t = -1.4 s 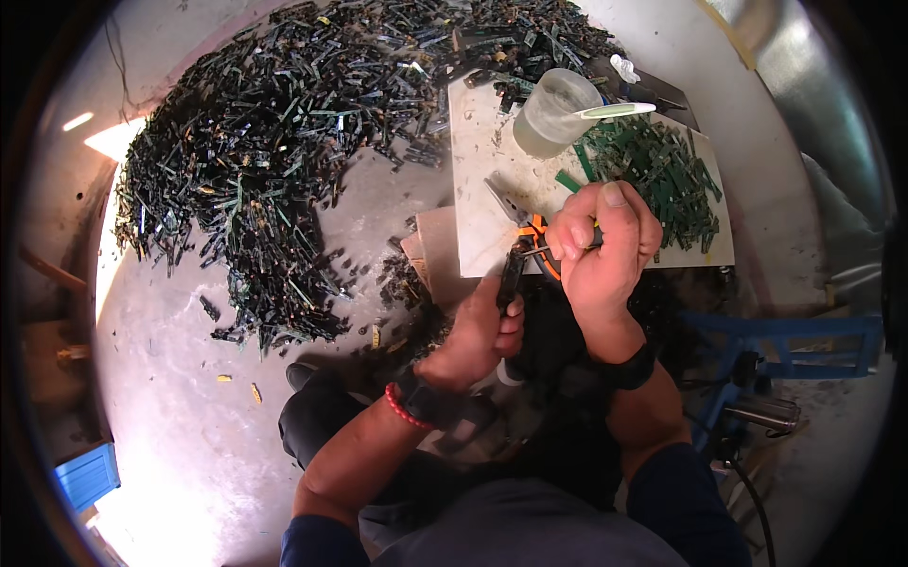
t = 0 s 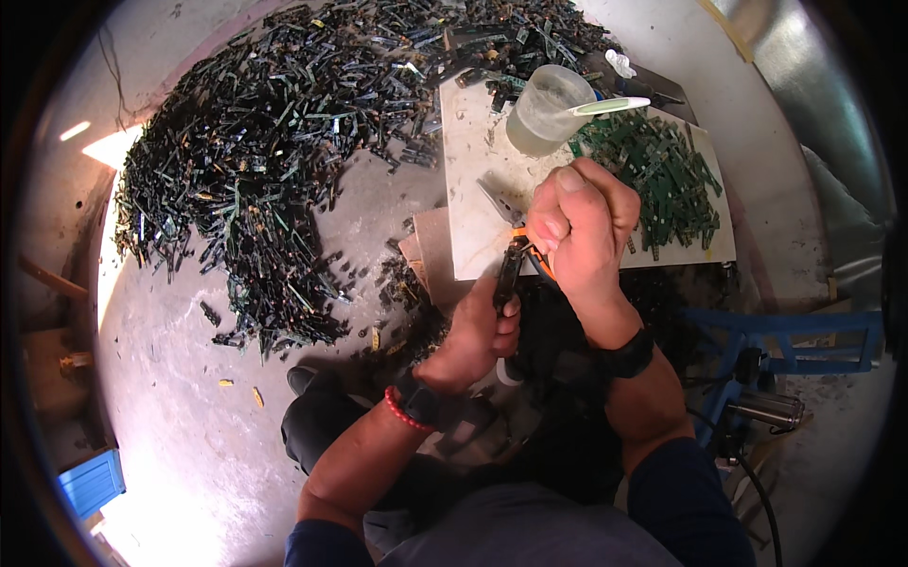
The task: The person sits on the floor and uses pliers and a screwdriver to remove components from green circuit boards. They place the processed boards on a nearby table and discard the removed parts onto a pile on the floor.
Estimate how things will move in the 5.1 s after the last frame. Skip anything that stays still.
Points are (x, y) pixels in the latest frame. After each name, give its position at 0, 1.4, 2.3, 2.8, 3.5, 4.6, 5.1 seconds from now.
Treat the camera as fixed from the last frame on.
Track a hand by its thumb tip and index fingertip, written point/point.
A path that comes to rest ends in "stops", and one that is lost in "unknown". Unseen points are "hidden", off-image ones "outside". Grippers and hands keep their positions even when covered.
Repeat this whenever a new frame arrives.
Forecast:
yellow-handled screwdriver: (539, 241) (558, 223) (577, 220) (566, 219) (556, 221) (554, 223) (548, 213)
right hand: (567, 173)/(565, 218) (583, 154)/(570, 196) (612, 151)/(594, 192) (594, 157)/(583, 197) (581, 149)/(580, 194) (576, 154)/(561, 184) (564, 135)/(554, 146)

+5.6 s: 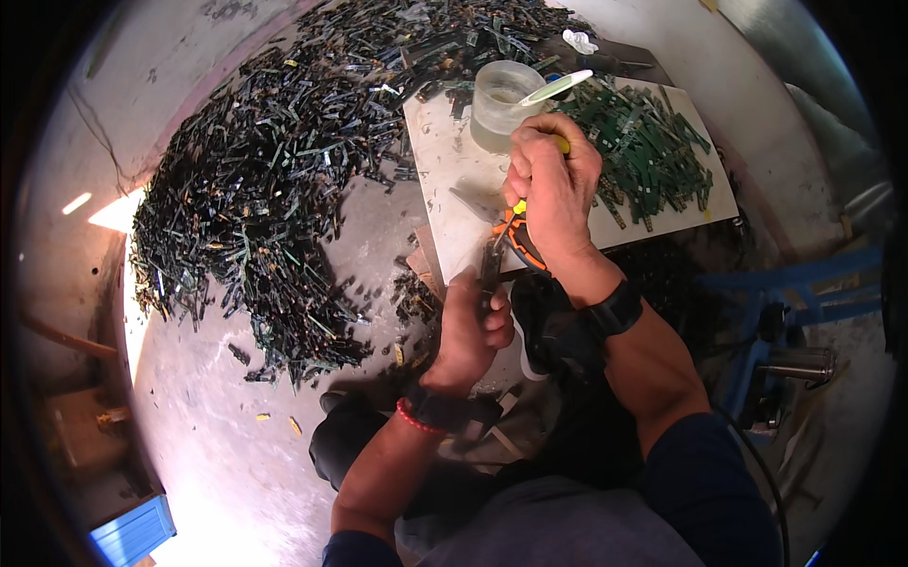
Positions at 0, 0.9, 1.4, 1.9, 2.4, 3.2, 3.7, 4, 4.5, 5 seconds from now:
yellow-handled screwdriver: (521, 206) (539, 213) (529, 212) (527, 207) (552, 213) (560, 252) (549, 248) (581, 195) (535, 198) (535, 201)
narrow dark circuit board strip: (490, 275) (491, 275) (496, 272) (496, 271) (490, 274) (485, 273) (476, 271) (478, 265) (472, 264) (451, 266)
left hand: (472, 269)/(490, 303) (472, 264)/(495, 304) (475, 265)/(498, 303) (475, 264)/(498, 304) (471, 264)/(496, 304) (466, 261)/(489, 303) (456, 258)/(482, 301) (459, 257)/(482, 299) (454, 260)/(476, 300) (435, 267)/(456, 307)
right hand: (523, 134)/(519, 136) (553, 148)/(539, 147) (514, 163)/(508, 162) (513, 185)/(510, 187) (583, 156)/(575, 165) (581, 252)/(583, 250) (563, 242)/(578, 259) (596, 193)/(596, 203) (544, 210)/(558, 197) (536, 260)/(544, 231)

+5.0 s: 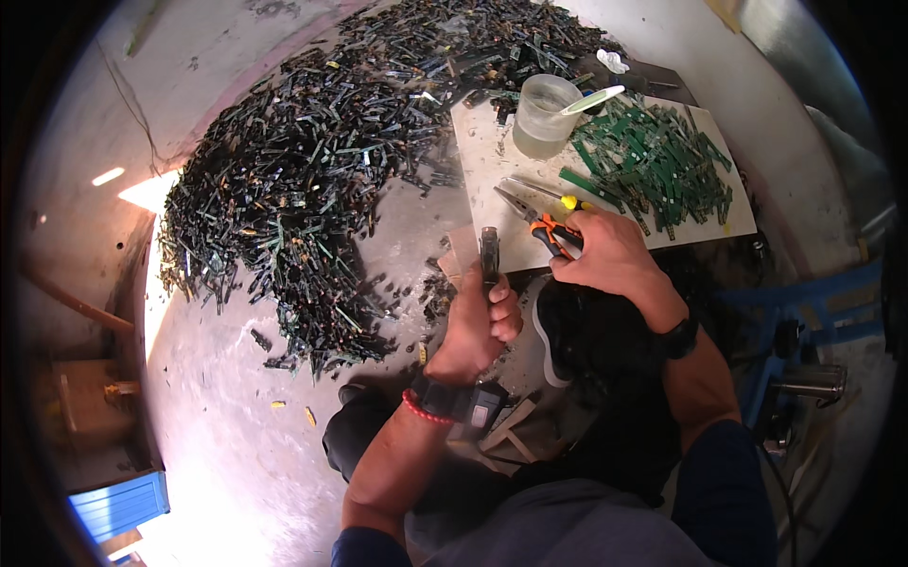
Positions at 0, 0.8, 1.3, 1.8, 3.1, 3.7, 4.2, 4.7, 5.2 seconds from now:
orange and black needle-nose pliers: (545, 228) (495, 344) (482, 341) (481, 343) (455, 357) (466, 329) (458, 321) (441, 361) (470, 322)
narrow dark circuit board strip: (490, 259) (446, 299) (426, 299) (439, 299) (415, 305) (413, 295) (395, 293) (389, 291) (422, 290)
left hand: (474, 260)/(491, 298) (428, 296)/(455, 331) (414, 299)/(443, 332) (420, 294)/(451, 333) (403, 307)/(448, 321) (393, 300)/(423, 337) (373, 290)/(402, 337) (370, 304)/(440, 320) (403, 290)/(428, 337)
right hand: (568, 260)/(577, 234) (514, 395)/(487, 365) (499, 389)/(476, 361) (498, 383)/(487, 377) (478, 349)/(454, 388) (466, 350)/(467, 358) (460, 340)/(462, 329) (470, 338)/(438, 399) (469, 338)/(477, 353)

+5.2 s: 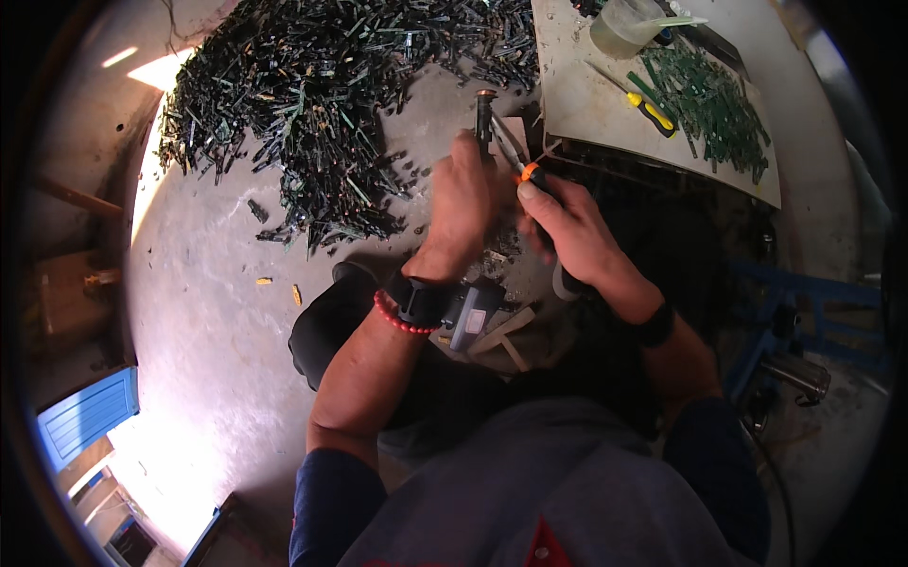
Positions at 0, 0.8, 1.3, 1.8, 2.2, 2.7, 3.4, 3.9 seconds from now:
orange and black needle-nose pliers: (528, 173) (515, 178) (527, 168) (509, 178) (507, 186) (537, 202) (523, 235) (532, 222)
narrow dark circuit board strip: (484, 128) (474, 130) (472, 126) (465, 125) (459, 134) (500, 155) (504, 183) (503, 170)
left hand: (463, 123)/(478, 180) (462, 133)/(499, 167) (454, 134)/(460, 183) (442, 128)/(500, 167) (458, 143)/(502, 172) (440, 139)/(466, 201) (454, 154)/(475, 186) (452, 150)/(471, 198)
right hand: (524, 188)/(523, 213) (534, 178)/(500, 217) (524, 190)/(538, 181) (538, 171)/(498, 216) (510, 214)/(506, 226) (550, 232)/(562, 204) (537, 263)/(527, 244) (552, 250)/(545, 229)

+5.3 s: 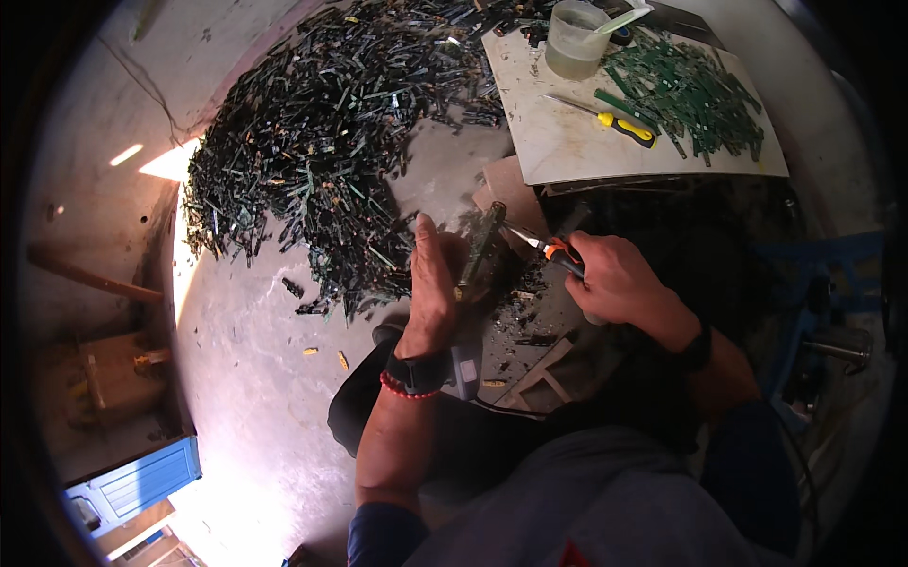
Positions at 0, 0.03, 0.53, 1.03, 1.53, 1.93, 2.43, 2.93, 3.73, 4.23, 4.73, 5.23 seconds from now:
orange and black needle-nose pliers: (552, 248) (552, 251) (555, 253) (569, 224) (566, 223) (567, 228) (579, 226) (605, 210) (607, 175) (601, 175) (600, 180) (598, 185)
narrow dark circuit board strip: (481, 248) (482, 252) (486, 245) (485, 243) (489, 245) (493, 246) (512, 245) (546, 218) (548, 188) (551, 184) (553, 182) (543, 183)
left hand: (431, 214)/(470, 267) (430, 216)/(468, 269) (488, 240)/(499, 253) (466, 225)/(492, 259) (476, 225)/(498, 260) (481, 227)/(501, 264) (510, 232)/(529, 266) (550, 208)/(556, 240) (542, 175)/(556, 204) (548, 174)/(561, 211) (546, 174)/(554, 216) (533, 171)/(540, 217)
right hand: (575, 280)/(575, 259) (575, 279)/(578, 257) (578, 279)/(580, 269) (587, 253)/(582, 244) (586, 251)/(585, 205) (593, 246)/(587, 209) (609, 235)/(606, 205) (644, 226)/(644, 197) (632, 179)/(634, 155) (633, 178)/(633, 158) (638, 204)/(643, 201) (624, 217)/(625, 221)

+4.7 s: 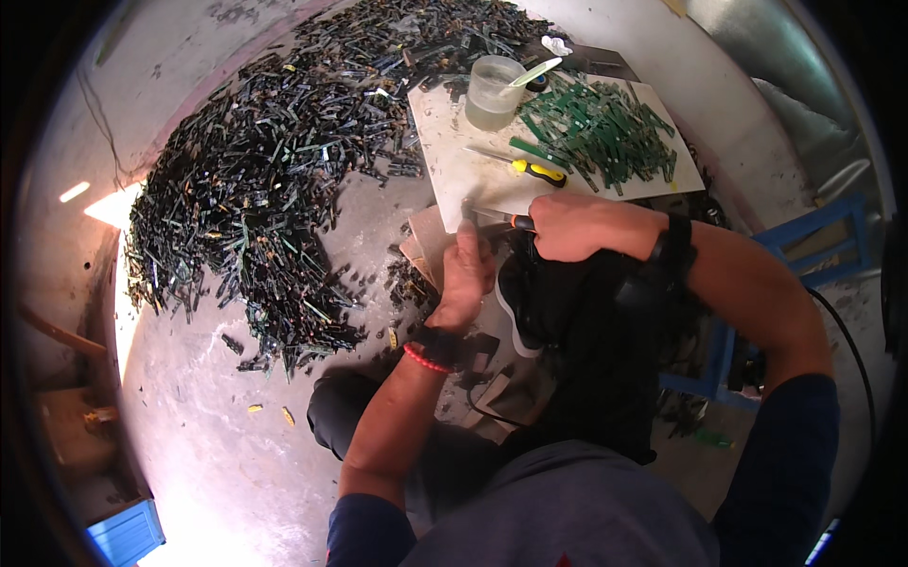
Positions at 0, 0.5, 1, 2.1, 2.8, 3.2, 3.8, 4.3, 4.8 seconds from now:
orange and black needle-nose pliers: (516, 221) (515, 227) (519, 216) (510, 228) (478, 271) (480, 254) (490, 256) (481, 273) (459, 319)
narrow dark circuit board strip: (472, 228) (464, 229) (468, 224) (456, 227) (424, 240) (428, 212) (430, 234) (420, 257) (422, 266)
left hand: (466, 221)/(476, 259) (453, 219)/(463, 261) (468, 220)/(477, 258) (462, 222)/(476, 264) (418, 242)/(434, 281) (419, 220)/(451, 258) (412, 236)/(447, 269) (384, 244)/(434, 281) (409, 275)/(414, 278)
right hand: (554, 239)/(559, 236) (542, 253)/(542, 256) (556, 227)/(545, 216) (530, 257)/(543, 257) (486, 293)/(482, 305) (487, 277)/(465, 277) (494, 270)/(498, 268) (499, 284)/(497, 268) (468, 347)/(473, 348)

